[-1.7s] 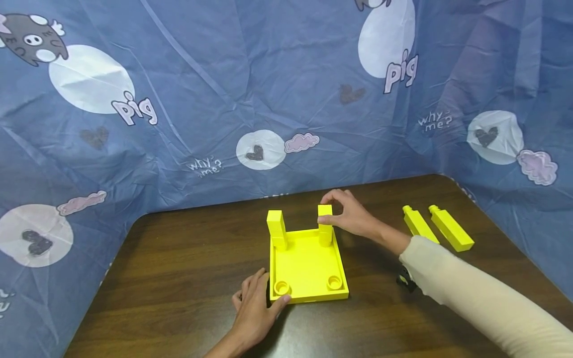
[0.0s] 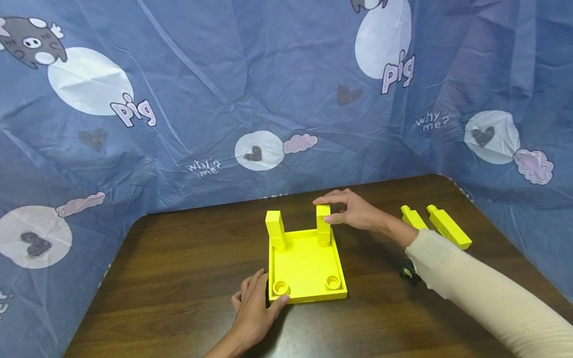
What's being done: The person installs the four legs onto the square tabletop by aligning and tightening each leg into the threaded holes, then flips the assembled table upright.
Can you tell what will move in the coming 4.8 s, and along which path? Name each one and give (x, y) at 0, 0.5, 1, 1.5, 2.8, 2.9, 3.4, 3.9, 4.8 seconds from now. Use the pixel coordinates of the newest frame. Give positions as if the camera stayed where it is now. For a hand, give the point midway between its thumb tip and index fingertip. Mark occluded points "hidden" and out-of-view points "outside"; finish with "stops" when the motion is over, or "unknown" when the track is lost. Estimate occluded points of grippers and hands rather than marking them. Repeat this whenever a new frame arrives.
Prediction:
right hand: (315, 209) (325, 207) (342, 209) (358, 215) (400, 221) (404, 222) (414, 228) (415, 233) (410, 231)

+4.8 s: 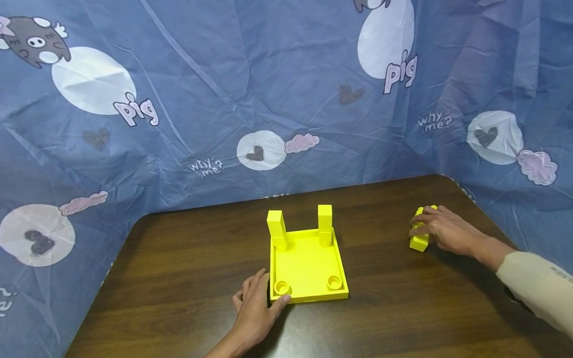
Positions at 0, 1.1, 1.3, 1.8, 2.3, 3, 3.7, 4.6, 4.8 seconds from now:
yellow table leg: (419, 231) (391, 221) (387, 220) (378, 222) (365, 231) (349, 243) (340, 259) (334, 266) (335, 266)
right hand: (412, 231) (385, 218) (382, 215) (376, 215) (365, 222) (351, 233) (341, 245) (335, 254) (335, 255)

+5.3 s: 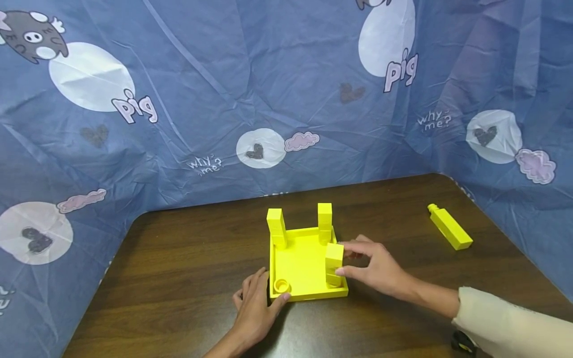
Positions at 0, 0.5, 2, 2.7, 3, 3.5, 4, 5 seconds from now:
right hand: (329, 254) (328, 252) (325, 244) (326, 242) (328, 245) (329, 252) (325, 246) (330, 253)

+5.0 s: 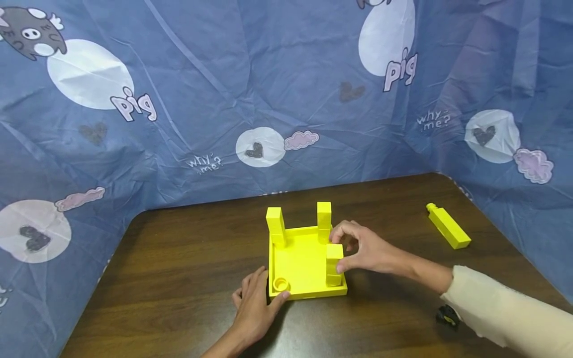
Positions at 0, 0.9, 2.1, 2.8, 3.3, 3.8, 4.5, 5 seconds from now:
right hand: (329, 252) (330, 255) (330, 255) (324, 254) (325, 254) (325, 254) (332, 245) (344, 244)

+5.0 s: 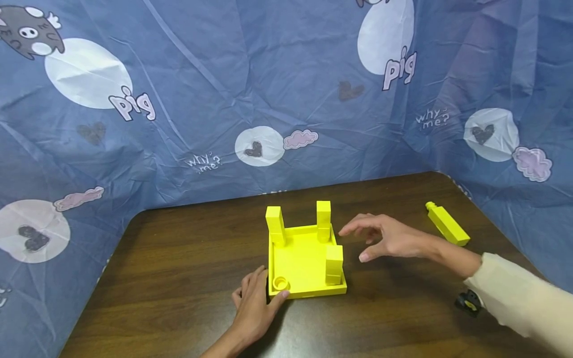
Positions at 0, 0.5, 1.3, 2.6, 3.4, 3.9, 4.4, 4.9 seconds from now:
yellow table leg: (448, 225) (448, 225) (448, 225) (447, 224) (426, 216) (403, 209) (392, 199) (379, 197)
right hand: (343, 242) (364, 237) (408, 217) (442, 230) (419, 222) (397, 210) (388, 197) (377, 193)

